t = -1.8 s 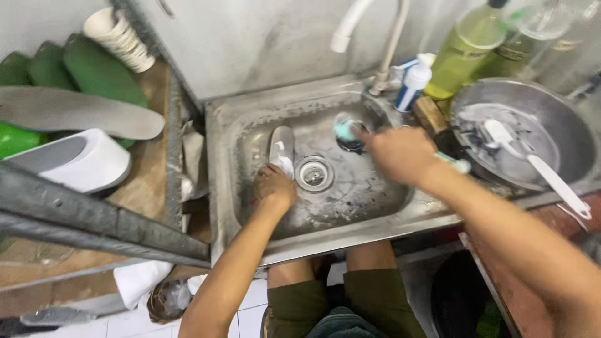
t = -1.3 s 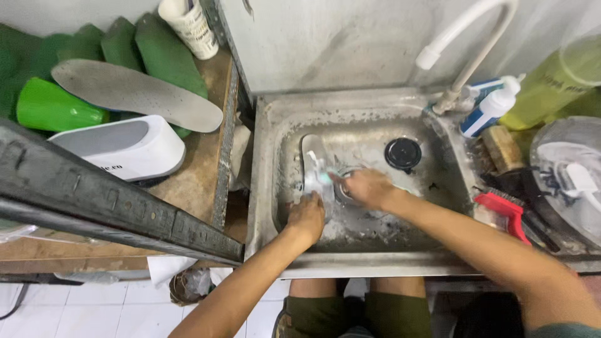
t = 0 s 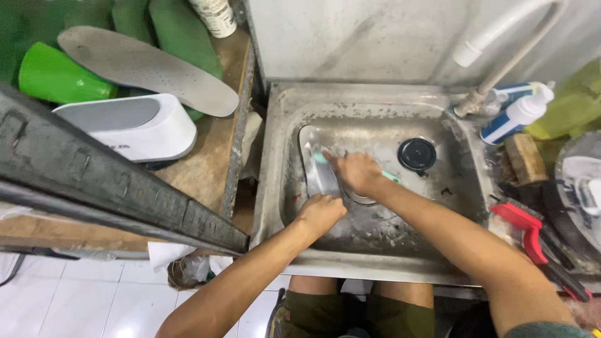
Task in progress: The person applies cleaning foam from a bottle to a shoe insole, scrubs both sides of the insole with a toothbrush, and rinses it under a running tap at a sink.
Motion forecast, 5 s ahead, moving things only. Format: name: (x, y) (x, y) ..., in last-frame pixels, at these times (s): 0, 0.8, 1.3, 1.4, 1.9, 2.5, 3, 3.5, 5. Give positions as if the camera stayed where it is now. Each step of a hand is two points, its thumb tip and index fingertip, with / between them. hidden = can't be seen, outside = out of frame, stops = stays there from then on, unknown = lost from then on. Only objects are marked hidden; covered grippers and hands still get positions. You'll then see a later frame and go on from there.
grey insole with blue underside: (320, 172) (340, 198) (338, 197) (336, 197) (335, 198) (337, 197) (338, 197) (337, 196) (360, 197)
teal toothbrush: (357, 170) (367, 173) (359, 176) (366, 202) (370, 206) (359, 176) (368, 184) (377, 211) outside
left hand: (331, 208)/(334, 216) (320, 191)/(319, 161) (320, 188)/(319, 159) (318, 190)/(316, 159) (320, 191)/(318, 158) (321, 193)/(317, 157) (322, 192)/(317, 158) (321, 190)/(318, 160) (492, 214)/(512, 174)
right hand: (336, 162)/(342, 172) (352, 170)/(339, 162) (344, 173)/(335, 164) (351, 200)/(345, 195) (347, 202)/(354, 203) (342, 170)/(336, 167) (359, 191)/(345, 177) (370, 213)/(353, 205) outside

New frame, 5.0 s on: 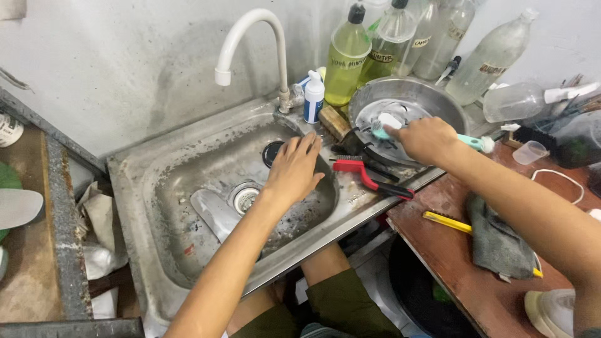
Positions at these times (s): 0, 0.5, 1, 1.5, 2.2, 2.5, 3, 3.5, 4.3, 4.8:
grey insole with blue underside: (222, 219) (214, 229) (195, 224) (188, 226) (181, 226) (185, 226) (189, 225) (190, 227) (193, 226) (187, 227)
teal toothbrush: (432, 137) (319, 149) (237, 206) (253, 211) (254, 217) (238, 205) (260, 221) (242, 196) (239, 192) (236, 192)
left hand: (322, 175)/(318, 141) (250, 254)/(241, 248) (243, 247)/(225, 245) (250, 239)/(234, 241) (244, 241)/(229, 247) (246, 244)/(228, 245) (255, 248)/(236, 249) (249, 250)/(227, 251) (254, 250)/(236, 252) (249, 253)/(230, 254)
right hand: (403, 139)/(395, 138) (318, 156)/(287, 145) (223, 219)/(233, 221) (240, 222)/(224, 224) (239, 232)/(231, 234) (217, 224)/(232, 224) (243, 235)/(237, 236) (223, 214)/(222, 216) (214, 205)/(215, 203) (215, 197)/(204, 191)

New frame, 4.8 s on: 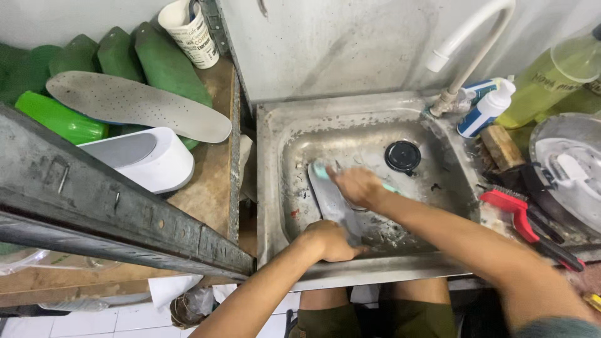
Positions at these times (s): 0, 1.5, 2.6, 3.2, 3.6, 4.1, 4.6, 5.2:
grey insole with blue underside: (332, 202) (333, 202) (337, 206) (325, 202) (327, 187) stops
teal toothbrush: (359, 181) (364, 172) (364, 171) outside outside (384, 204) (356, 178) (358, 190)
left hand: (375, 250)/(341, 239) (371, 246)/(339, 238) (361, 250)/(339, 241) (307, 161)/(313, 158) (305, 163)/(314, 146) (310, 179)/(312, 165) (306, 162)/(311, 163) (327, 214)/(327, 219)
right hand: (337, 178)/(328, 169) (335, 175)/(328, 170) (339, 173)/(332, 165) outside/(598, 175) outside/(591, 162) (359, 209)/(344, 205) (339, 183)/(326, 179) (339, 195)/(326, 188)

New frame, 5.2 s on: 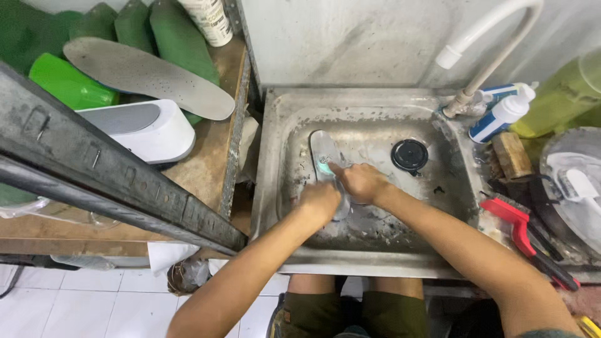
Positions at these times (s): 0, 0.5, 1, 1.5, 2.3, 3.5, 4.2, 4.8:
grey insole with blue underside: (329, 174) (336, 184) (332, 180) (332, 185) (330, 178) (344, 168) (360, 147) (357, 152)
teal toothbrush: (359, 178) (388, 216) (355, 158) (365, 182) (345, 150) (400, 210) stops
tap handle: (475, 103) (475, 103) (475, 103) (475, 103) (475, 103) (479, 113) (491, 105) (491, 105)
left hand: (327, 199)/(326, 204) (338, 224)/(340, 219) (343, 225)/(342, 228) (349, 223)/(347, 233) (348, 224)/(347, 233) (352, 195)/(350, 190) (407, 146)/(411, 120) (401, 151)/(403, 119)
right hand: (341, 182)/(330, 173) (360, 220)/(363, 224) (338, 156)/(328, 148) (338, 172)/(341, 174) (326, 142)/(332, 151) (445, 140)/(461, 137) (404, 133)/(394, 138) (408, 130)/(399, 141)

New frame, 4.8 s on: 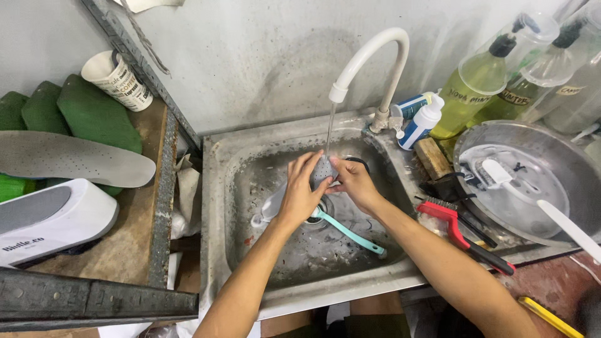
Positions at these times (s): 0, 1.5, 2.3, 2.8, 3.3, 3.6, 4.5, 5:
grey insole with blue underside: (289, 191) (328, 167) (332, 168) (335, 166) (347, 173) (339, 169) (327, 169) (325, 178)
left hand: (329, 181)/(323, 152) (331, 188)/(315, 156) (340, 187)/(311, 143) (353, 169)/(319, 149) (376, 178)/(369, 148) (366, 162)/(356, 169) (335, 138)/(342, 156) (338, 128)/(354, 142)
right hand: (331, 160)/(326, 171) (345, 158)/(347, 144) (327, 167)/(328, 165) (331, 171)/(326, 167) (347, 181)/(341, 183) (335, 191)/(328, 181) (312, 178)/(318, 163) (317, 181)/(310, 170)

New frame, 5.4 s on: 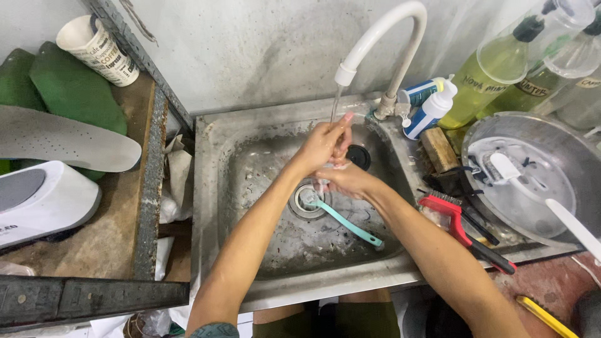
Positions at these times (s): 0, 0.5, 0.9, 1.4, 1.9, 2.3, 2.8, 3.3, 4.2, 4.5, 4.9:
grey insole with blue underside: (327, 169) (324, 172) (322, 175) (329, 167) (319, 169) (324, 178) stops
left hand: (348, 115)/(349, 149) (315, 114)/(329, 142) (349, 122)/(347, 141) (346, 118)/(348, 129) (312, 116)/(321, 131) (349, 126)/(348, 147) (314, 124)/(328, 142) (327, 123)/(333, 140) (315, 123)/(330, 141) (325, 116)/(330, 144) (341, 120)/(340, 151)
right hand: (310, 174)/(309, 166) (301, 179)/(301, 163) (317, 175)/(306, 170) (306, 178)/(309, 173) (315, 179)/(311, 157) (314, 185)/(317, 186) (313, 178)/(320, 177) (314, 181)/(310, 171) (312, 192)/(311, 176) (317, 182)/(307, 165) (307, 193)/(307, 190)

